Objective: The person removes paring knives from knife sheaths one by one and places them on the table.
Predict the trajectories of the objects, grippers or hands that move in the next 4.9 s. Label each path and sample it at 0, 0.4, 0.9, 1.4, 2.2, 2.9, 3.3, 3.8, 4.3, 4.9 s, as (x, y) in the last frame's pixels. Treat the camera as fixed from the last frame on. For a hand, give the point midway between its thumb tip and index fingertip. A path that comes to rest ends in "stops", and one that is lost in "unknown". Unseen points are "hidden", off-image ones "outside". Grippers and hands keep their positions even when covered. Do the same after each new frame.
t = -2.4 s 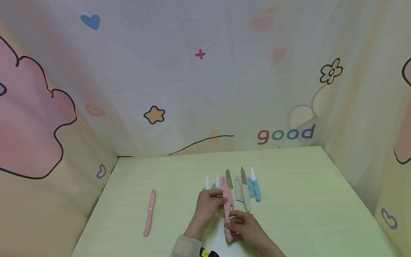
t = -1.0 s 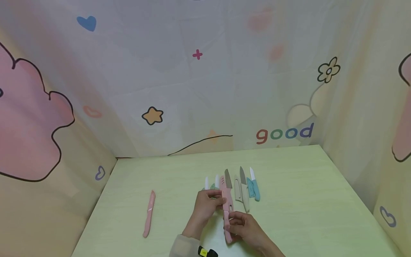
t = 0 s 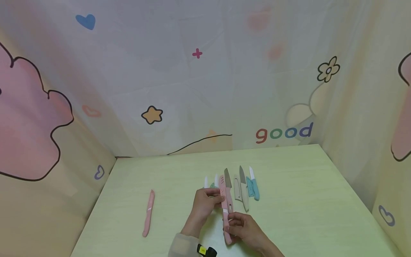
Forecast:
pink paring knife with white blade: (226, 219) (226, 218) (226, 220) (225, 224) (227, 217) (229, 211) (229, 208) (230, 205) stops
pink knife sheath: (223, 196) (223, 193) (222, 191) (215, 186) (215, 194) (222, 205) (224, 207) (225, 210) stops
left hand: (223, 190) (223, 188) (222, 186) (215, 181) (216, 188) (222, 197) (224, 198) (225, 201) stops
right hand: (225, 217) (225, 218) (224, 220) (224, 225) (226, 216) (227, 209) (228, 206) (229, 203) stops

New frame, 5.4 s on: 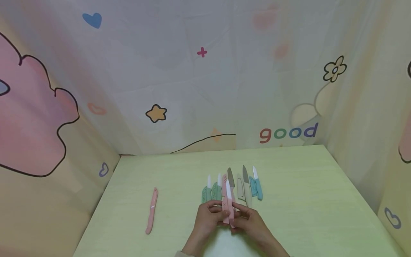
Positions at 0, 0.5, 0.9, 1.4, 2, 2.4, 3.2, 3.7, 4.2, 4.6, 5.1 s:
pink paring knife with white blade: (230, 203) (231, 203) (229, 203) (228, 204) (220, 204) (212, 204) (197, 205) (191, 204) (191, 203) (192, 203) (194, 201)
pink knife sheath: (225, 211) (226, 210) (225, 210) (223, 211) (216, 210) (207, 210) (193, 211) (187, 211) (186, 208) (187, 205) (190, 202)
left hand: (228, 203) (228, 202) (227, 201) (224, 202) (216, 201) (209, 201) (195, 203) (189, 204) (187, 203) (190, 200) (191, 197)
right hand: (229, 206) (230, 206) (229, 205) (228, 206) (220, 207) (213, 206) (199, 208) (193, 208) (192, 205) (193, 204) (195, 203)

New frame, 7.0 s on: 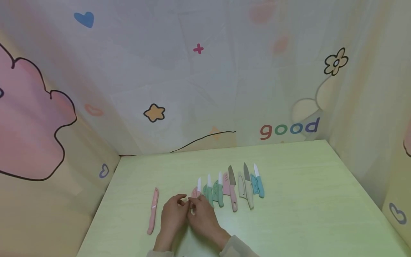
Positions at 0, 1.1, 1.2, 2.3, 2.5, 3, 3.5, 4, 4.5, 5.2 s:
pink paring knife with white blade: (153, 217) (153, 217) (153, 217) (152, 214) (152, 214) (154, 215) (157, 214) (168, 212) (179, 210) (193, 207)
pink knife sheath: (155, 197) (155, 197) (155, 197) (154, 197) (155, 197) (155, 198) (155, 196) (165, 193) (178, 189) (193, 186)
left hand: (190, 194) (163, 201) (161, 201) (158, 206) (157, 205) (156, 206) (161, 204) (172, 202) (184, 199) (198, 197)
right hand: (191, 199) (175, 204) (173, 206) (161, 217) (162, 217) (164, 216) (167, 211) (175, 207) (184, 205) (198, 201)

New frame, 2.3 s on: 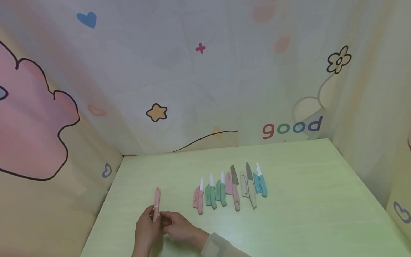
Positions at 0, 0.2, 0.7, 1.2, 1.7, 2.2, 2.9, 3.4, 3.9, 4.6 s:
pink paring knife with white blade: (156, 213) (156, 213) (158, 214) (161, 214) (172, 211) (183, 209) (198, 206) (209, 204) (218, 206) (228, 208)
pink knife sheath: (157, 196) (158, 196) (158, 198) (158, 195) (168, 192) (180, 188) (195, 185) (206, 184) (216, 184) (226, 187)
left hand: (161, 205) (160, 205) (159, 205) (164, 204) (175, 202) (187, 199) (201, 196) (210, 196) (220, 197) (229, 199)
right hand: (164, 216) (165, 216) (167, 215) (169, 211) (178, 207) (187, 204) (201, 200) (211, 199) (220, 199) (228, 201)

